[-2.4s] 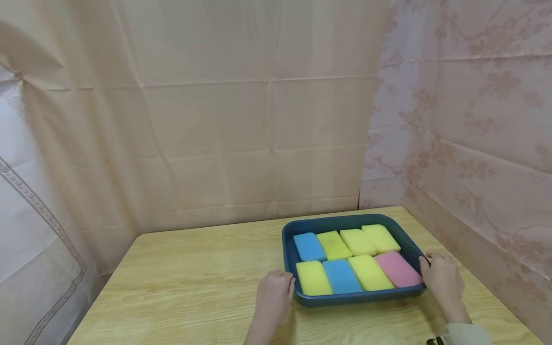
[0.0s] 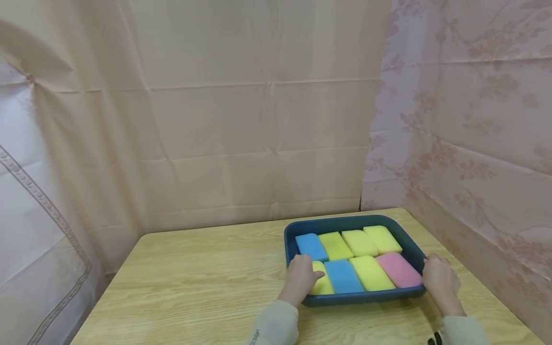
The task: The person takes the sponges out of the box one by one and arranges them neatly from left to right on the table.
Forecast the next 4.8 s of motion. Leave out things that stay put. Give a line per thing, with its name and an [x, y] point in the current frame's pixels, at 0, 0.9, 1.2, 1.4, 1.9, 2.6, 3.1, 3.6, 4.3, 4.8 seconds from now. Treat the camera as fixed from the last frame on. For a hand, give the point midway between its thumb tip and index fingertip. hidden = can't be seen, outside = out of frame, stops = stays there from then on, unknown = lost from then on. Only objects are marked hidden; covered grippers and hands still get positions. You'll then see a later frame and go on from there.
yellow sponge: [320, 281] [321, 279] [321, 278] [321, 278] [321, 277] [319, 272] [318, 272] [314, 267] [290, 257] [269, 254]
left hand: [319, 275] [319, 273] [316, 271] [315, 270] [317, 272] [312, 263] [313, 266] [307, 256] [282, 247] [260, 244]

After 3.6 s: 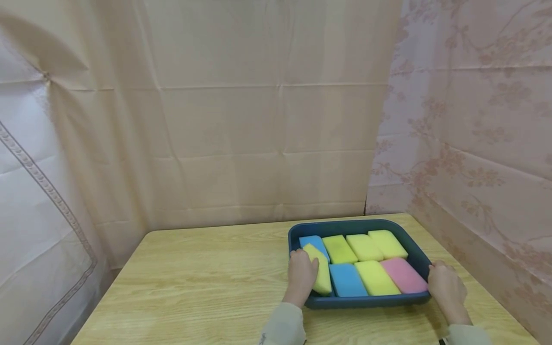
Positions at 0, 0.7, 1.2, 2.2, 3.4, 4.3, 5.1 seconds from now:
yellow sponge: [318, 269] [294, 258] [273, 255] [220, 269] [195, 281] [193, 286] [193, 287]
left hand: [311, 258] [286, 248] [264, 245] [210, 264] [183, 276] [181, 283] [180, 284]

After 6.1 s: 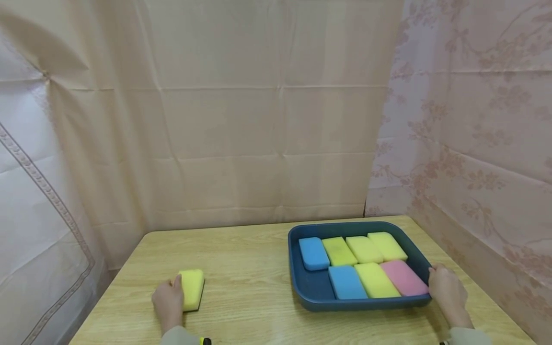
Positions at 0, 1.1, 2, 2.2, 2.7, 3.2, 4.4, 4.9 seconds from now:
left hand: [175, 281] [195, 269] [220, 260] [225, 259] [241, 252] [262, 248] [326, 265] [333, 278]

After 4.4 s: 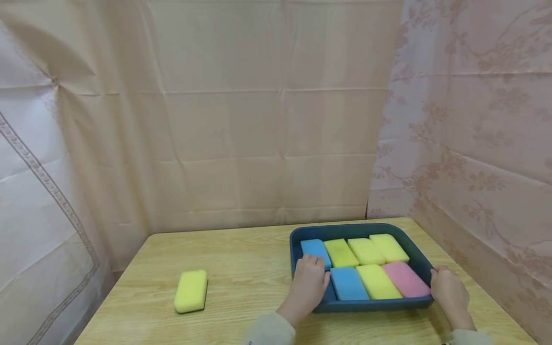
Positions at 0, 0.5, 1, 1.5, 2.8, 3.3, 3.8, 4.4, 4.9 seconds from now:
left hand: [327, 266] [334, 279] [337, 279] [336, 280] [338, 284] [340, 280] [343, 276] [342, 272] [346, 274]

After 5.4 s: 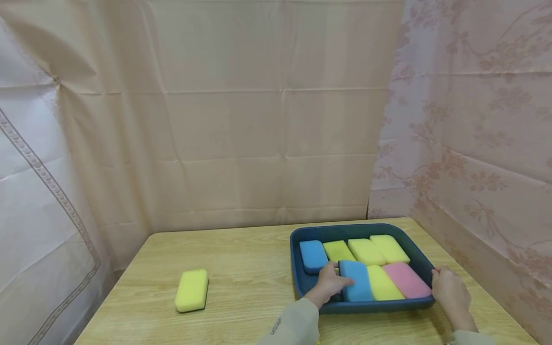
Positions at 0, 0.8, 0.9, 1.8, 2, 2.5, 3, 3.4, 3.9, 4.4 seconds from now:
blue sponge: [356, 281] [355, 279] [354, 279] [348, 274] [343, 272] [330, 263] [311, 259] [293, 258] [274, 258] [265, 264]
left hand: [348, 273] [348, 272] [347, 272] [334, 263] [331, 261] [319, 255] [300, 250] [284, 250] [265, 251] [255, 255]

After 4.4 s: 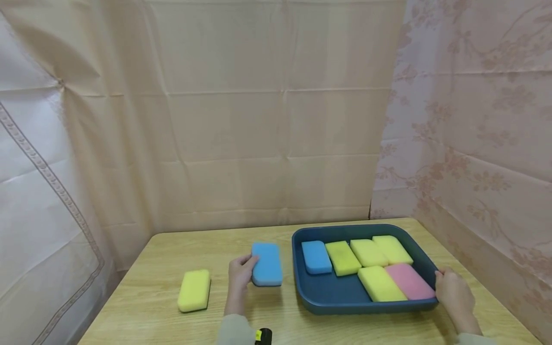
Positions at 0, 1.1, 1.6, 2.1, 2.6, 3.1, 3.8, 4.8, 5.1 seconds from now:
blue sponge: [267, 265] [240, 276] [232, 281] [229, 284] [225, 285] [223, 286] [223, 290] stops
left hand: [257, 256] [232, 269] [226, 277] [219, 277] [216, 279] [214, 281] [212, 280] [248, 262] [256, 256]

